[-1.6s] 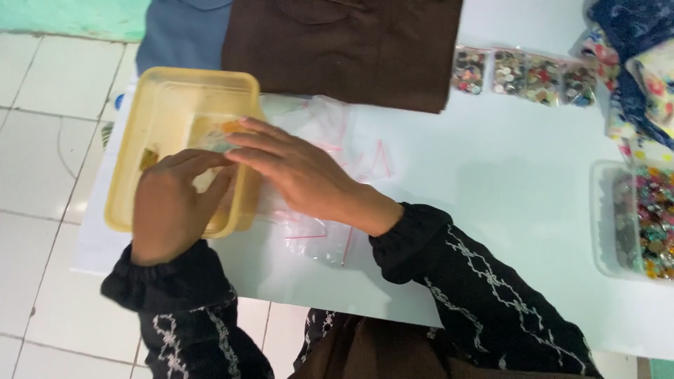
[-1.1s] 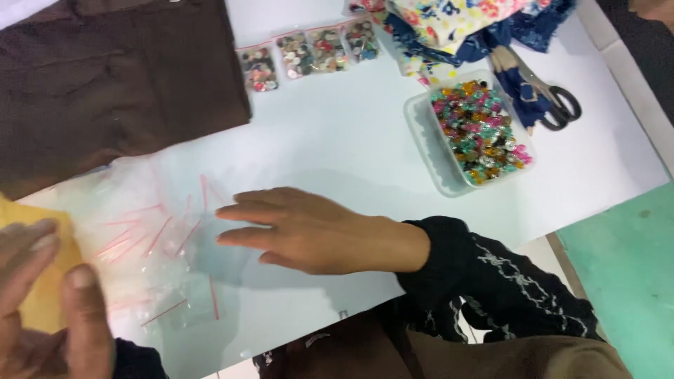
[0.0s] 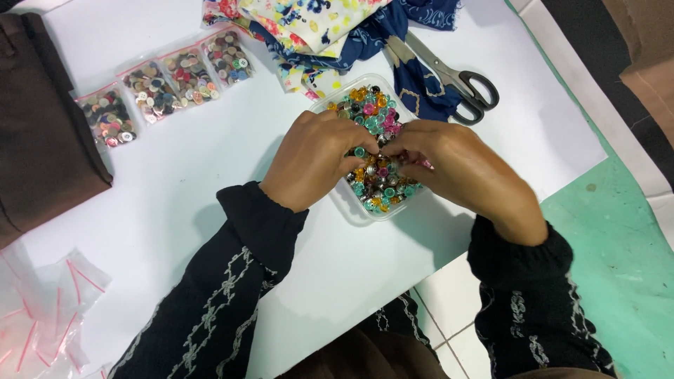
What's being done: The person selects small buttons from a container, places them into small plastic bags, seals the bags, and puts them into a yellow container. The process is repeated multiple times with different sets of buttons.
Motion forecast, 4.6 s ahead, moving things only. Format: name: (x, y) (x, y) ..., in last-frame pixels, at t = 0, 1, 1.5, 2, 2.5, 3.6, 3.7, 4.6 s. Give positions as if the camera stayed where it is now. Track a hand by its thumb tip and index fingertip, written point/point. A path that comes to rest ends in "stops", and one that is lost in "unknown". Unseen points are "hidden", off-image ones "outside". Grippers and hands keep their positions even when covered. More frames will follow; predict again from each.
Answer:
silver button: hidden hidden hidden (348, 171) (221, 219) stops
silver button: hidden hidden hidden (373, 169) (236, 223) (232, 227) stops
left hand: (362, 166)/(373, 148) (367, 176)/(375, 191) (364, 164)/(367, 157) (342, 177)/(346, 167) (199, 223)/(203, 219) (202, 221)/(193, 205) (205, 215)/(198, 200) (377, 141)/(370, 145)
right hand: (400, 172)/(383, 154) (411, 156)/(399, 137) (397, 146)/(393, 150) (375, 174)/(370, 168) (223, 226)/(230, 224) (239, 245)/(225, 244) (263, 237)/(247, 236) (394, 148)/(393, 144)

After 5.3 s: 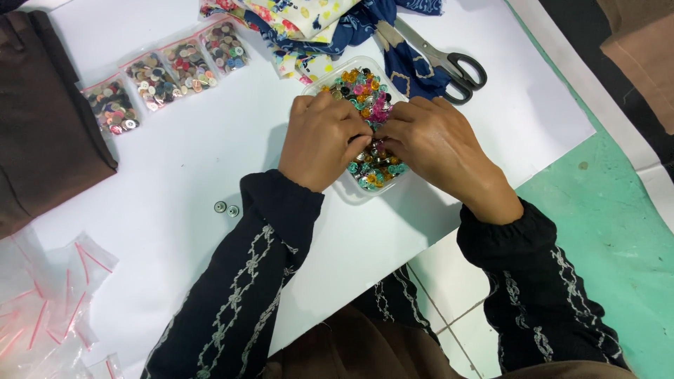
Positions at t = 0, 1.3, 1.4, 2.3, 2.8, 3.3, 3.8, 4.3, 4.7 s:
silver button: (220, 207) (220, 207) (220, 207) (197, 212) (187, 214) (187, 214) (187, 214) (188, 217) (192, 199)
silver button: (233, 211) (233, 211) (233, 211) (208, 207) (197, 209) hidden hidden hidden (218, 191)
silver button: hidden (155, 208) (155, 208) (155, 208) (155, 208) (157, 210) (170, 209) (183, 196) (198, 193)
left hand: (370, 138)/(367, 135) (177, 205)/(177, 204) (190, 210)/(177, 199) (205, 208)/(201, 201) (203, 214)/(184, 188) (197, 217)/(183, 198) (198, 217)/(178, 204) (198, 235)/(171, 206) (187, 228)/(168, 209)
right hand: (388, 144)/(385, 137) (216, 187)/(210, 184) (216, 186)/(214, 185) (217, 201)/(213, 193) (209, 198)/(203, 190) (210, 192)/(202, 191) (197, 203)/(186, 201) (193, 217)/(185, 212) (202, 200)/(189, 193)

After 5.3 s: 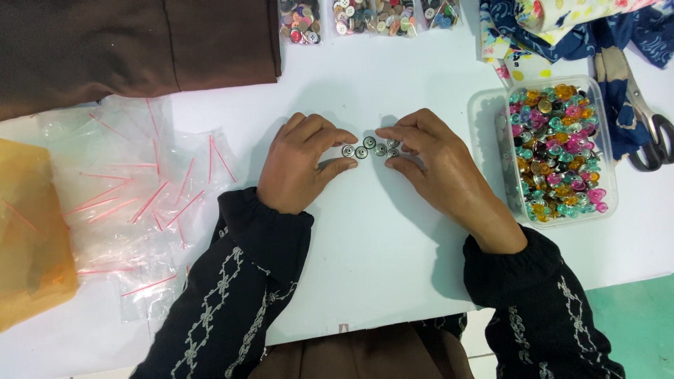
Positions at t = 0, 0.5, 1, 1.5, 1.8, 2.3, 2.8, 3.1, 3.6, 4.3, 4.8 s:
silver button: (381, 149) (374, 152) (373, 154) (372, 155) (372, 155) (369, 158) (377, 155) (377, 152) (376, 155) stops
silver button: (395, 144) (379, 146) (376, 146) (381, 140) (377, 144) stops
left hand: (353, 157)/(354, 142) (352, 152)/(359, 140) (350, 151)/(359, 139) (346, 148)/(358, 136) (357, 161)/(360, 133) (361, 156)/(364, 141) (363, 158)/(364, 131) (361, 159)/(365, 135) (360, 156)/(363, 135) (357, 157)/(359, 141) (347, 151)/(348, 149)
right hand: (390, 159)/(381, 134) (383, 152)/(374, 137) (384, 150)/(377, 138) (390, 146)/(383, 131) (379, 156)/(375, 134) (377, 159)/(371, 152) (382, 155)/(379, 136) (386, 153)/(384, 133) (381, 156)/(381, 141) (381, 152)/(379, 144) (392, 151)/(389, 147)

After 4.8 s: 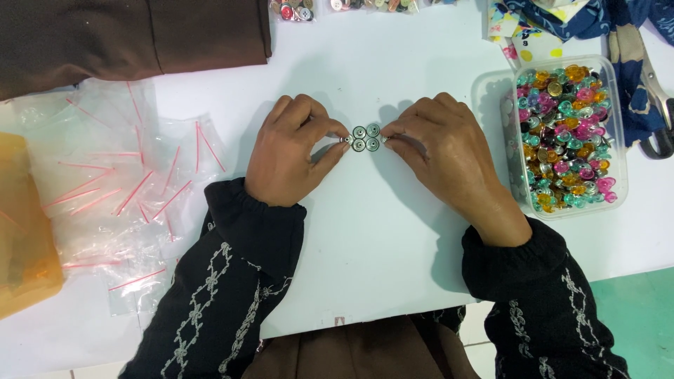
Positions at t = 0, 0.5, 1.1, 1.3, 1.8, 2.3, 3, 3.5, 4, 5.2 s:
small clear zip bag: hidden hidden hidden hidden hidden hidden hidden hidden (103, 170) (273, 162)
left hand: (343, 138)/(344, 136) (347, 142)/(347, 130) (350, 147)/(353, 126) (351, 148)/(353, 128) (350, 150)/(353, 127) (347, 152)/(353, 127) (95, 179)/(49, 141) (118, 182)/(30, 143) (137, 192)/outside (276, 172)/(259, 137)
right hand: (390, 137)/(387, 134) (384, 137)/(379, 126) (378, 147)/(374, 125) (377, 147)/(373, 127) (378, 150)/(373, 125) (379, 154)/(370, 126) (257, 196)/(221, 167) (127, 161)/(111, 150) (118, 159)/(117, 154) (276, 153)/(275, 170)

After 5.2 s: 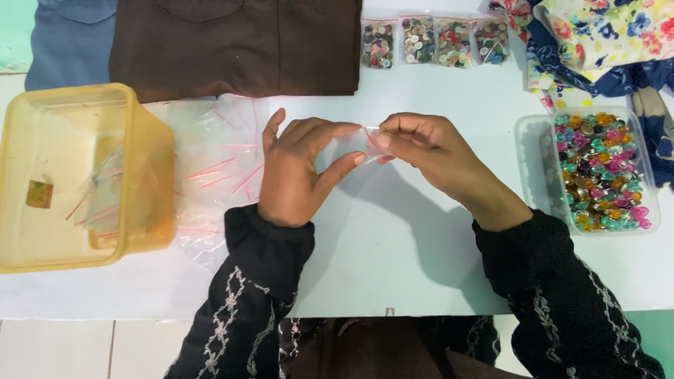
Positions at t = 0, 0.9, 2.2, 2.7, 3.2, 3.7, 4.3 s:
small clear zip bag: (366, 145) (383, 152) (384, 153) (389, 151) (392, 149) (386, 150) (377, 153)
left hand: (363, 156)/(358, 128) (386, 156)/(385, 152) (387, 154)/(389, 148) (387, 152)/(384, 145) (386, 150)/(387, 148) (395, 156)/(376, 155) (390, 159)/(389, 129)
right hand: (376, 134)/(368, 150) (398, 157)/(403, 142) (397, 152)/(398, 140) (397, 152)/(407, 154) (400, 149)/(406, 154) (382, 165)/(391, 156) (392, 161)/(382, 145)

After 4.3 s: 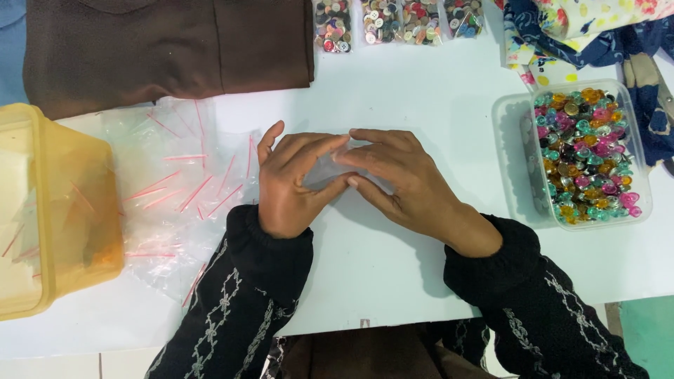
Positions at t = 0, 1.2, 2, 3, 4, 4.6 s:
right hand: (351, 175)/(337, 159) (384, 176)/(371, 165) (370, 159)/(361, 150) (377, 166)/(370, 167) (382, 190)/(364, 169) (395, 164)/(387, 165)

